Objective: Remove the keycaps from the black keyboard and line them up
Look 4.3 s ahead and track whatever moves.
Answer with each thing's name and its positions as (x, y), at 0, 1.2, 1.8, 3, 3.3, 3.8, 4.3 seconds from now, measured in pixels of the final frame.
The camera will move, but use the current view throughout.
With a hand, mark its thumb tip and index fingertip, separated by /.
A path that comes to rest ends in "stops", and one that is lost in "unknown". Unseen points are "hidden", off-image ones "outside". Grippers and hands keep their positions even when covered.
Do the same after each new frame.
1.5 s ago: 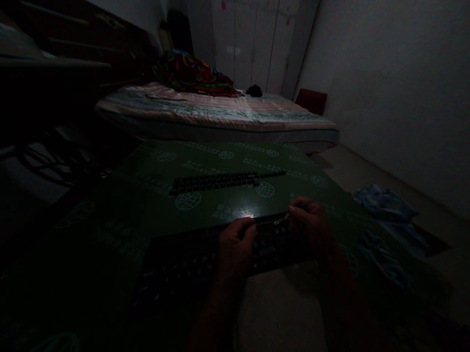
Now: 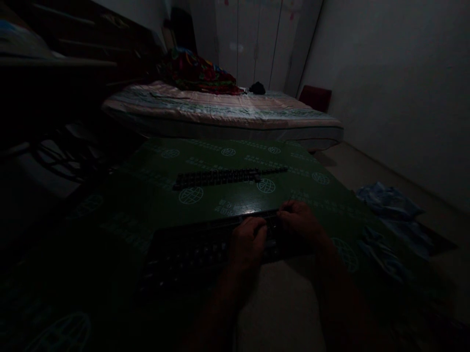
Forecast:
left hand: (264, 228)/(271, 227) (272, 230)/(275, 224) stops

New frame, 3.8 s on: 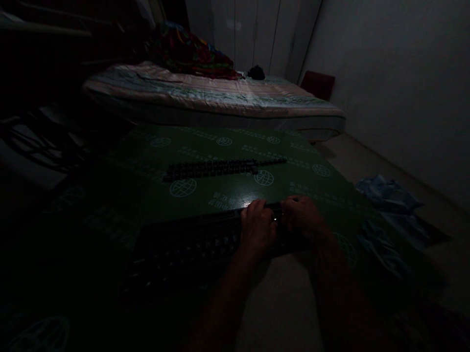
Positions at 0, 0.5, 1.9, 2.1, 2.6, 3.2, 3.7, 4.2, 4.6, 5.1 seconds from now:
thin metal prying tool: (278, 216) (278, 216) hidden hidden (265, 185) hidden hidden hidden hidden hidden
black keycap: hidden hidden (257, 205) (256, 203) (263, 175) stops
left hand: (273, 225)/(275, 221) (272, 225)/(274, 220) (257, 205)/(260, 202) (256, 205)/(256, 200) (265, 214)/(267, 214) (267, 224)/(274, 224) stops
right hand: (282, 205)/(285, 212) (280, 205)/(283, 212) (266, 216)/(254, 201) (262, 214)/(253, 205) (263, 176)/(265, 178) (259, 175)/(262, 175) (261, 177)/(262, 175) (260, 172)/(261, 173) (261, 174)/(261, 173) (259, 170)/(261, 171)

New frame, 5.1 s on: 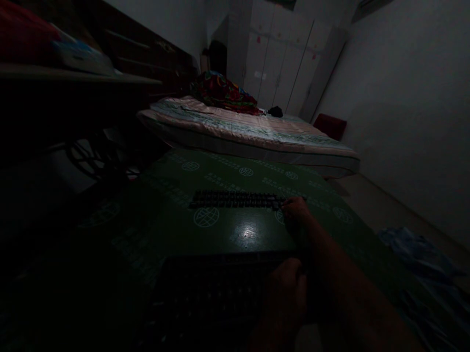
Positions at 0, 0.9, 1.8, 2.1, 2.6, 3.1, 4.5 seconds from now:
thin metal prying tool: hidden (286, 210) (320, 261) (320, 265) (314, 265) (309, 265) (309, 259)
left hand: (298, 278)/(306, 276) (298, 276)/(305, 273) (301, 270)/(306, 267) (301, 271)/(306, 268) (301, 272)/(306, 269) (302, 271)/(307, 269) (306, 276)/(304, 261)
right hand: (281, 204)/(282, 204) (289, 196)/(290, 202) (323, 255)/(319, 259) (326, 264)/(325, 265) (319, 264)/(321, 269) (310, 264)/(312, 270) (312, 261)/(312, 260)

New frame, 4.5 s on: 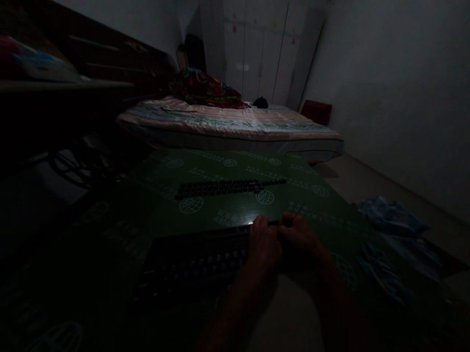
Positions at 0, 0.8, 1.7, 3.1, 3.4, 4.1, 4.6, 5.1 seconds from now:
black keycap: hidden hidden hidden (263, 219) (266, 203) (267, 191) stops
left hand: (277, 243)/(278, 232) (277, 242)/(281, 235) (278, 235)/(282, 235) (266, 224)/(260, 223) (260, 217)/(259, 212) (262, 218)/(265, 216) stops
right hand: (282, 230)/(282, 229) (283, 231)/(284, 229) (283, 221)/(286, 228) (268, 229)/(266, 229) (268, 208)/(269, 205) (268, 193)/(268, 190) stops

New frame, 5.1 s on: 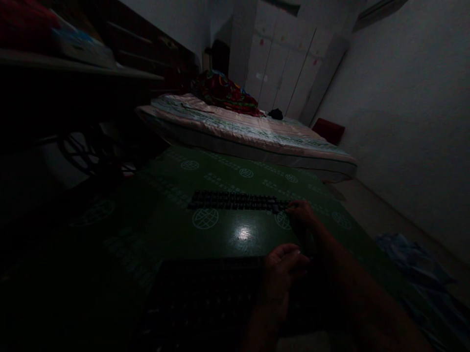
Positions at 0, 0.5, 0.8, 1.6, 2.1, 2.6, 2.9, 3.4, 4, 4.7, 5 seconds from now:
thin metal prying tool: hidden hidden hidden (327, 259) (325, 267) (319, 269) stops
left hand: (299, 251)/(297, 249) (299, 252)/(297, 249) (300, 251)/(297, 250) (310, 266)/(311, 257) (313, 287)/(319, 274) (310, 286)/(313, 271) (311, 282)/(311, 270) (310, 284)/(312, 270) (313, 275)/(312, 268) stops
right hand: (287, 211)/(287, 208) (286, 211)/(287, 208) (286, 210)/(287, 207) (331, 248)/(327, 254) (329, 266)/(329, 272) (321, 271)/(325, 279) (318, 270)/(319, 277) (320, 269)/(319, 275) (318, 268)/(313, 272) (318, 271)/(312, 272) (318, 271)/(316, 275)

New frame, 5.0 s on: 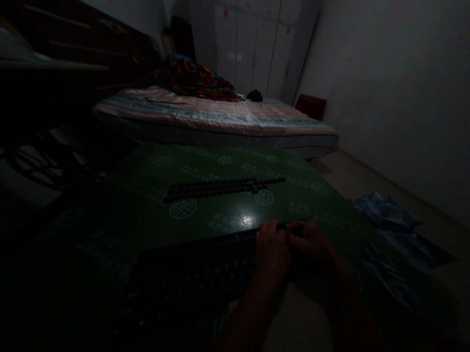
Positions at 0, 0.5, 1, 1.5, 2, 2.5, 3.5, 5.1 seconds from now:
thin metal prying tool: (288, 235) (291, 233) (297, 228) hidden hidden hidden hidden hidden
black keycap: hidden hidden hidden (280, 222) (276, 223) (276, 195) (269, 188) (270, 187)
left hand: (286, 239)/(287, 238) (287, 239)/(289, 239) (284, 238)/(288, 238) (277, 222)/(275, 225) (275, 223)/(273, 225) (273, 221)/(272, 224) (276, 225)/(276, 229) (277, 227)/(276, 230)
right hand: (289, 237)/(288, 241) (289, 235)/(289, 237) (298, 222)/(299, 229) (288, 226)/(279, 219) (277, 233)/(272, 228) (277, 200)/(275, 198) (269, 190)/(268, 187) (269, 185)/(270, 187)

